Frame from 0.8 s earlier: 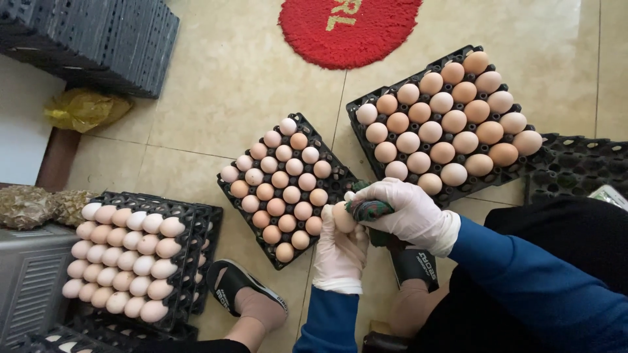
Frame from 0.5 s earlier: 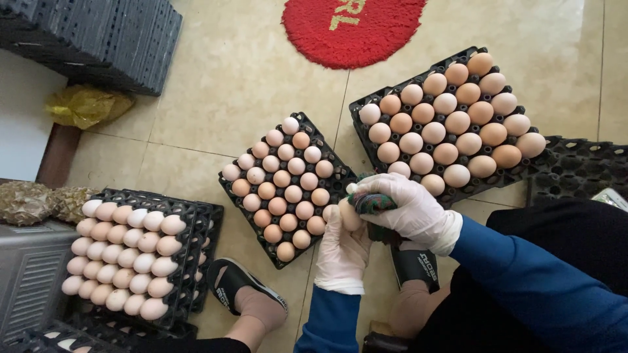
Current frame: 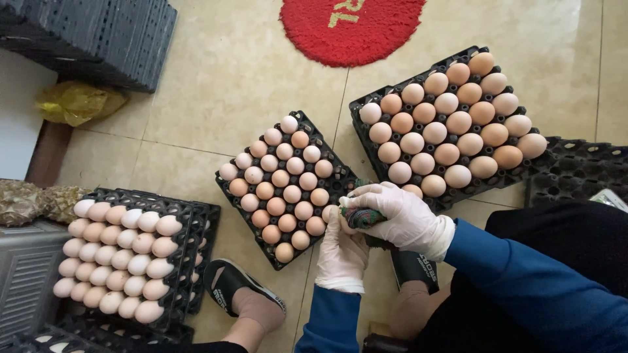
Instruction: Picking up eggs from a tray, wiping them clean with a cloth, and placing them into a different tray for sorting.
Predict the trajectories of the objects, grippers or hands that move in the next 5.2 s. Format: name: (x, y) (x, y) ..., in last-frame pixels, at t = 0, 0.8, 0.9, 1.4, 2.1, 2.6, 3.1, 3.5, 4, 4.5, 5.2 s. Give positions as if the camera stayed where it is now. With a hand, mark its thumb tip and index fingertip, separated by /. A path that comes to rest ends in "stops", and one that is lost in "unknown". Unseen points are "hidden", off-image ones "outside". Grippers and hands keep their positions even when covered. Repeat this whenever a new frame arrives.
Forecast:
pale brown egg: (347, 221) (341, 219) (343, 220) (343, 219) (342, 220) (345, 221) (348, 222) (348, 217) (324, 213) (292, 207) (335, 186)
dark green cloth: (365, 218) (360, 234) (361, 236) (362, 237) (362, 238) (362, 240) (364, 241) (362, 240) (362, 241) (360, 243) (361, 254)
left hand: (332, 206)/(347, 203) (331, 209)/(348, 208) (334, 213)/(349, 210) (330, 212)/(347, 211) (330, 211)/(344, 210) (332, 215)/(348, 214) (339, 215)/(352, 214) (337, 212)/(352, 211) (313, 211)/(327, 209) (300, 197)/(294, 197) (343, 187)/(328, 174)
right hand: (354, 228)/(346, 205) (368, 252)/(350, 231) (369, 253)/(352, 232) (371, 253)/(349, 232) (372, 254)/(349, 233) (372, 254)/(354, 235) (374, 254)/(359, 237) (375, 255)/(355, 236) (373, 254)/(354, 236) (371, 255)/(350, 236) (376, 264)/(358, 246)

